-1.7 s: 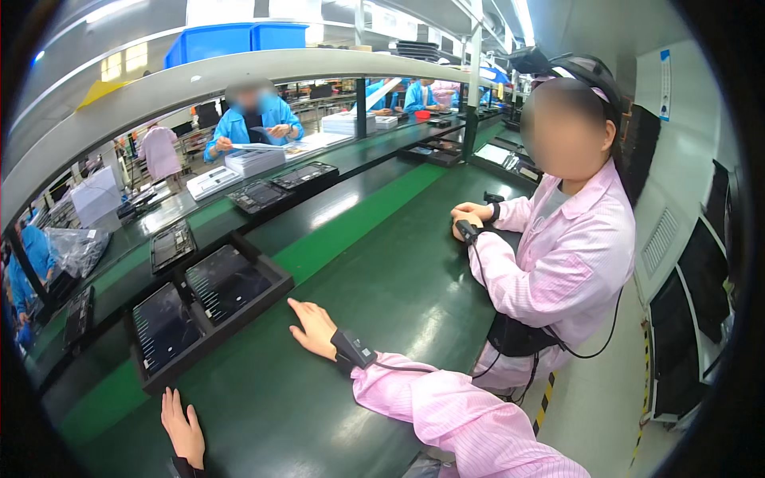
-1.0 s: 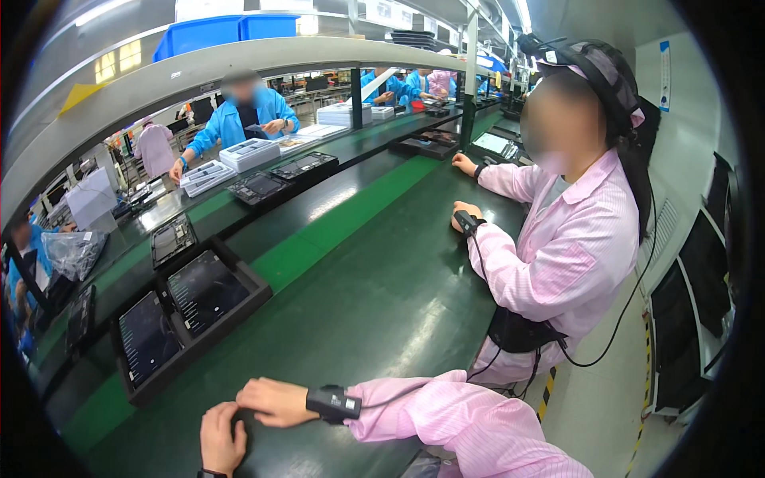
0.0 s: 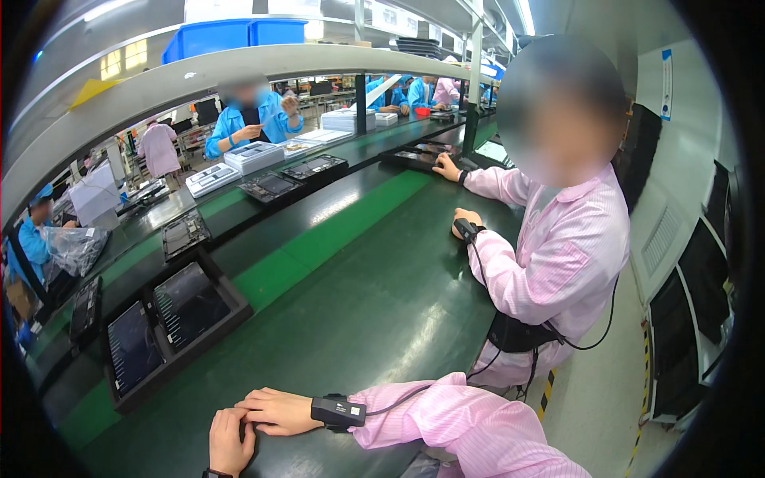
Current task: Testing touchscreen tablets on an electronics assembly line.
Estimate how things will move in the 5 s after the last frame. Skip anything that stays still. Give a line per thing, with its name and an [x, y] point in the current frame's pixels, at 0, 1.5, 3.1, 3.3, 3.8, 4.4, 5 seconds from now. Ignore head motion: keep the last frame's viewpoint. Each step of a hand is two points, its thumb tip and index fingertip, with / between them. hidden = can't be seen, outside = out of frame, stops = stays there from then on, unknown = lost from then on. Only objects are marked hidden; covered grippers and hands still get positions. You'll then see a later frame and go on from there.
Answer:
left hand: [249, 425]/[246, 412] [225, 434]/[225, 422] [213, 443]/[212, 432] [212, 442]/[211, 430] [213, 444]/[210, 431] [219, 444]/[216, 429] [223, 442]/[220, 430]
right hand: [262, 428]/[249, 420] [239, 435]/[228, 430] [228, 444]/[214, 435] [228, 444]/[214, 435] [225, 445]/[213, 436] [232, 444]/[216, 433] [234, 442]/[216, 431]

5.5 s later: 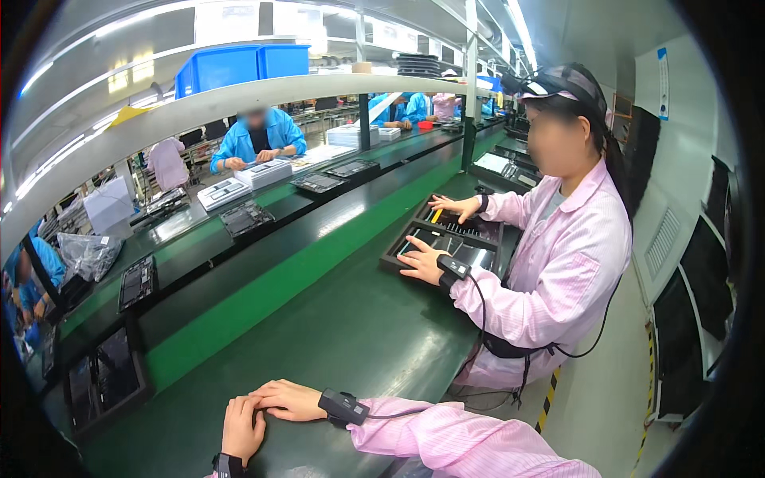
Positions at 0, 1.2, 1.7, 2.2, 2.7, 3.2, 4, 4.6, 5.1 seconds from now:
left hand: [260, 415]/[259, 403] [253, 417]/[252, 404] [253, 416]/[253, 404] [250, 416]/[249, 403] [247, 417]/[246, 405] [259, 418]/[257, 402] [240, 398]/[235, 380] [90, 404]/[51, 358] [102, 404]/[60, 367]
right hand: [273, 412]/[256, 408] [269, 422]/[253, 415] [269, 419]/[253, 412] [266, 419]/[251, 412] [261, 419]/[249, 413] [273, 415]/[256, 409] [274, 415]/[254, 409] [270, 405]/[249, 400] outside

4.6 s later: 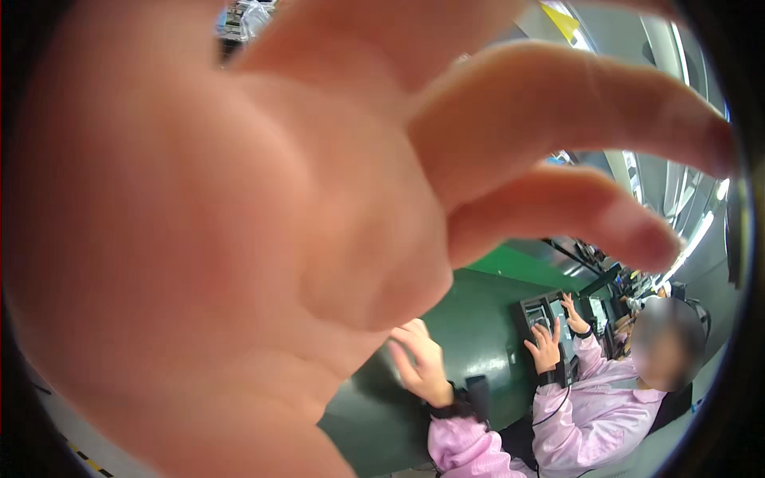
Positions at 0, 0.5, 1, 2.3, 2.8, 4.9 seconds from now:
left hand: [580, 273]/[509, 27] [594, 297]/[619, 127] unknown
right hand: [393, 347]/[383, 327] [642, 439]/[650, 441] unknown

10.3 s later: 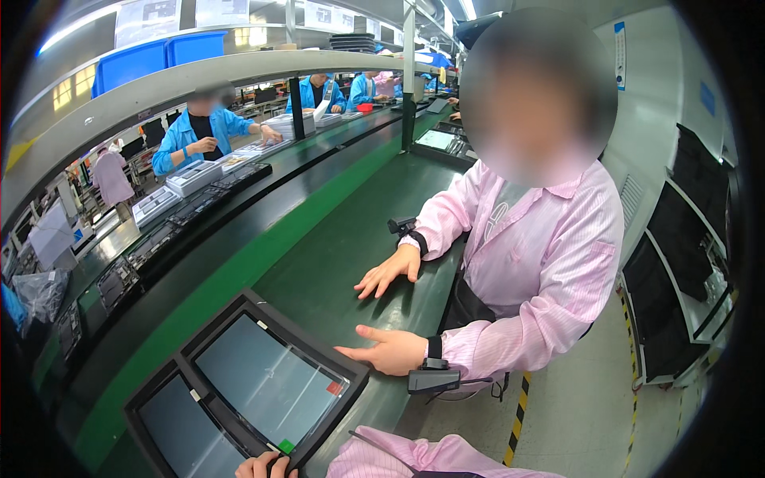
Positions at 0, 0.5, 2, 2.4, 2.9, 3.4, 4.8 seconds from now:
black foam tray holding two tablets: [232, 409] [232, 409] [232, 409] [200, 394] [204, 412] [215, 449] [215, 449]
left hand: [293, 474]/[285, 459] [293, 475]/[283, 459] [295, 468]/[284, 459] [192, 439]/[185, 429] outside/[243, 476] outside outside

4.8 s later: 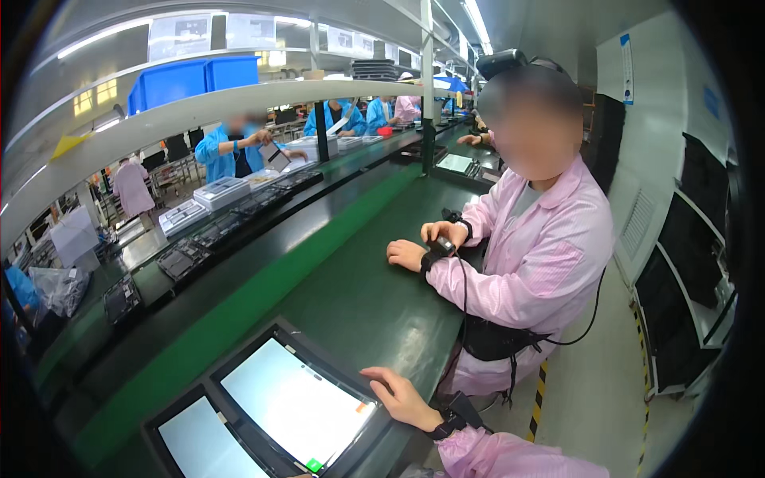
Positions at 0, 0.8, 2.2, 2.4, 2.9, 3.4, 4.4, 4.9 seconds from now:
right hand: [372, 385]/[365, 371] [370, 387]/[365, 372] [357, 444]/[348, 436] [360, 443]/[361, 437] [310, 436]/[303, 431] [278, 448]/[276, 447] [275, 445]/[271, 442] [296, 423]/[281, 423]

